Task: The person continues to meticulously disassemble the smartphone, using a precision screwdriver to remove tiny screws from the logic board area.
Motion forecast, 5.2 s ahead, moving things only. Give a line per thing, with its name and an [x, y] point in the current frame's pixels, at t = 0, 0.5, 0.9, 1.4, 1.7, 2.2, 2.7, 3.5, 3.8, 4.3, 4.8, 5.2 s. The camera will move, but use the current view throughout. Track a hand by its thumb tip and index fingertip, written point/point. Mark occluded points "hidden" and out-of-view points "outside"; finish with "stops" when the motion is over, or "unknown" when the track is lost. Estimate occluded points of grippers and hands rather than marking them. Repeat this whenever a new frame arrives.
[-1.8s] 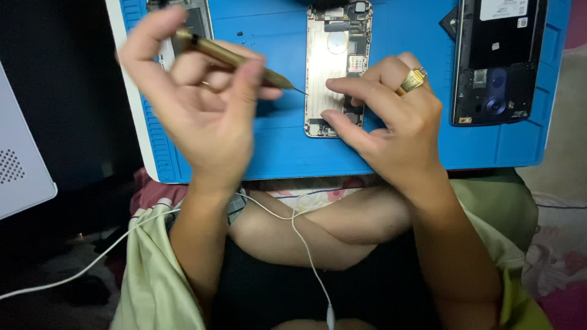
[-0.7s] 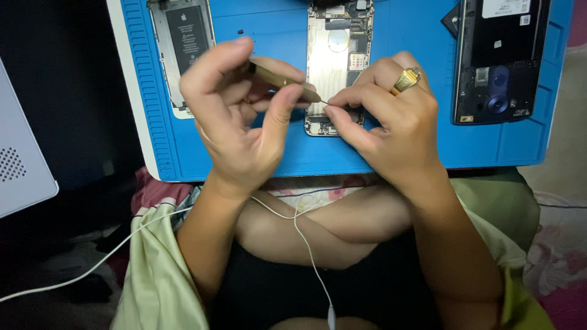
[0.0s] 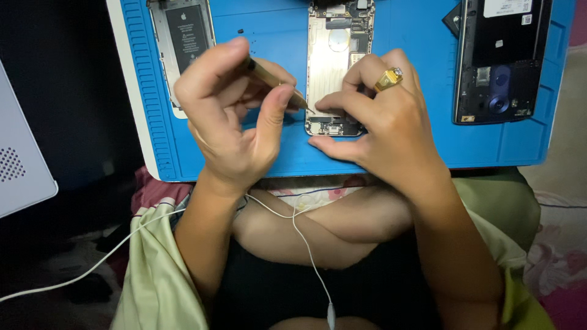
gold precision screwdriver: [273, 82] [288, 88] [295, 90] [298, 96] [302, 100] [306, 107] [301, 109] [307, 110] [307, 111] [304, 115] [305, 113] [254, 81]
left hand: [286, 90]/[238, 52] [298, 100]/[265, 68] [301, 103]/[272, 75] [303, 106]/[277, 85] [308, 108]/[285, 92] [315, 125]/[313, 113] [315, 121]/[302, 116] [303, 113]/[310, 117] [305, 113]/[310, 115] [312, 126]/[307, 122] [322, 133]/[308, 121] [326, 124]/[314, 108]
right hand: [305, 131]/[322, 105] [305, 128]/[321, 111] [306, 128]/[322, 112] [306, 130]/[322, 114] [308, 128]/[322, 113] [305, 132]/[325, 113] [301, 127]/[320, 114] [313, 121]/[340, 114] [311, 122]/[338, 113] [307, 121]/[326, 114] [305, 130]/[324, 111] [308, 120]/[329, 113]

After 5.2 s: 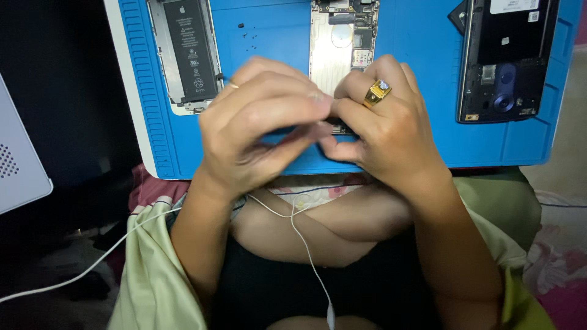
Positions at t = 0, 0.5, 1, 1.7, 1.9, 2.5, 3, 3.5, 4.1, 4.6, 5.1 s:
gold precision screwdriver: [258, 76] [197, 37] [178, 18] [179, 17] [215, 37] [271, 70] [276, 73] [280, 74] [281, 76] [277, 86] [299, 98]
left hand: [332, 122]/[320, 106] [221, 35]/outside [186, 11]/outside [184, 12]/outside [221, 32]/outside [276, 76]/[235, 17] [282, 80]/[244, 20] [285, 81]/[252, 25] [286, 83]/[252, 26] [296, 99]/[258, 53] [314, 112]/[291, 77]
right hand: [312, 117]/[333, 110] [314, 121]/[327, 111] [313, 125]/[324, 111] [317, 109]/[329, 105] [321, 97]/[335, 85] [321, 100]/[333, 88] [322, 98]/[336, 101] [323, 97]/[338, 101] [323, 99]/[338, 99] [325, 95]/[341, 96] [328, 90]/[346, 98]

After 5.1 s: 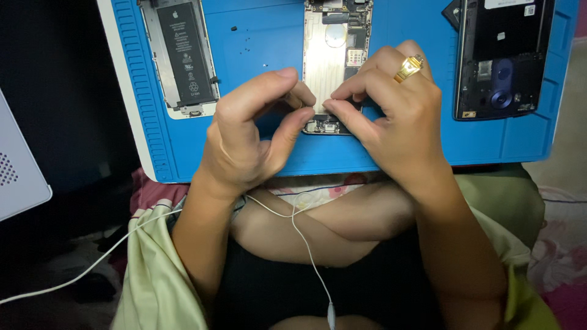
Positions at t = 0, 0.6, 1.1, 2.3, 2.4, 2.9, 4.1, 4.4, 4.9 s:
gold precision screwdriver: [292, 99] hidden hidden hidden hidden hidden [193, 9] [256, 78] [205, 47]
left hand: [309, 113]/[283, 78] [316, 121]/[324, 117] [316, 120]/[328, 120] [316, 117]/[323, 119] [309, 115]/[325, 120] [319, 113]/[310, 66] [243, 40]/[240, 40] [286, 105]/[276, 107] [256, 84]/[264, 79]
right hand: [323, 91]/[341, 98] [325, 91]/[338, 97] [321, 91]/[338, 98] [315, 101]/[335, 103] [318, 97]/[337, 103] [321, 95]/[328, 96] [327, 93]/[326, 96] [297, 124]/[296, 126] [299, 114]/[299, 112]

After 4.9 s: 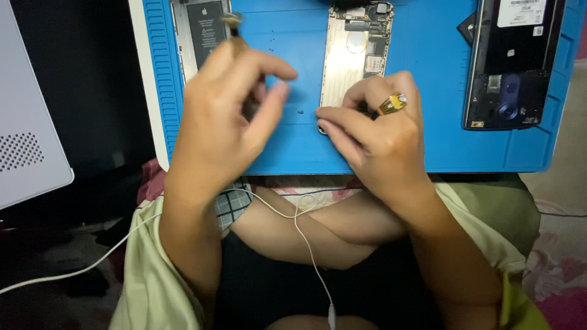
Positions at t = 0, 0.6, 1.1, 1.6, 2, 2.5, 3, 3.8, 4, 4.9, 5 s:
gold precision screwdriver: [238, 43] [279, 84] [289, 76] [302, 76] [295, 91] [296, 98] [297, 106] [313, 104] [314, 105] [304, 88] [307, 89]
tiny metal bracket: [300, 112] [306, 114] [323, 120] [345, 128] [342, 132] [349, 131] [351, 127] [339, 129] [337, 131] [339, 127] [339, 127]
left hand: [282, 81]/[290, 77] [299, 115]/[289, 109] [325, 116]/[328, 116] [345, 125]/[341, 121] [337, 127]/[338, 124] [340, 126]/[344, 117] [342, 128]/[343, 117] [326, 126]/[316, 123] [329, 124]/[313, 129] [322, 92]/[298, 23] [325, 94]/[305, 28]
right hand: [317, 114]/[317, 112] [345, 95]/[346, 94] [329, 109]/[327, 112] [339, 128]/[340, 124] [341, 123]/[346, 129] [346, 126]/[349, 127] [348, 123]/[352, 124] [343, 127]/[347, 123] [338, 133]/[342, 129] [342, 122]/[347, 120] [341, 122]/[347, 120]

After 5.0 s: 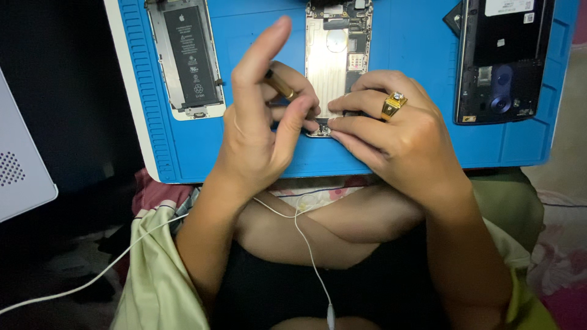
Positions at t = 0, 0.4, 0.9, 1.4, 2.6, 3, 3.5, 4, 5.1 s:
gold precision screwdriver: [287, 92] [289, 92] [287, 93] [291, 94] [219, 78] [285, 90] [293, 94] [289, 94] [289, 99]
tiny metal bracket: [323, 129] [323, 129] [323, 129] [323, 129] [323, 129] [323, 129] [323, 129] hidden [339, 137]
left hand: [307, 96]/[279, 30] [308, 96]/[283, 31] [307, 96]/[278, 30] [310, 97]/[284, 30] [227, 64]/[156, 10] [301, 90]/[275, 32] [311, 96]/[289, 34] [306, 96]/[281, 32] [329, 135]/[336, 124]
right hand: [326, 124]/[332, 121] [327, 123]/[333, 122] [331, 125]/[334, 122] [328, 124]/[327, 121] [286, 123]/[288, 100] [341, 115]/[343, 114] [331, 125]/[333, 124] [325, 129]/[324, 128] [338, 134]/[342, 133]

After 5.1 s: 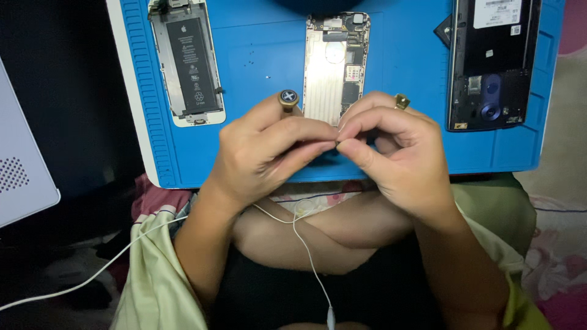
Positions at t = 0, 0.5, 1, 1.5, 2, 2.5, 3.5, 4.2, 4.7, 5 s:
gold precision screwdriver: [288, 106] [288, 111] [290, 100] [289, 106] [302, 114] [308, 127] [226, 77] [241, 81] [272, 102] [276, 103]
tiny metal bracket: [337, 143] [339, 153] [334, 146] [331, 141] [324, 137] hidden hidden hidden hidden hidden
left hand: [326, 142]/[333, 130] [332, 155]/[337, 145] [326, 143]/[333, 140] [323, 142]/[325, 136] [303, 130]/[292, 142] [312, 137]/[304, 145] [250, 73]/[192, 26] [264, 78]/[216, 27] [288, 98]/[244, 48] [294, 100]/[252, 53]
right hand: [336, 140]/[340, 140] [340, 149]/[352, 144] [341, 150]/[335, 141] [327, 142]/[338, 136] [329, 143]/[336, 131] [327, 142]/[334, 134] [327, 137]/[324, 134] [327, 135]/[332, 124] [313, 132]/[328, 124] [314, 128]/[332, 131]

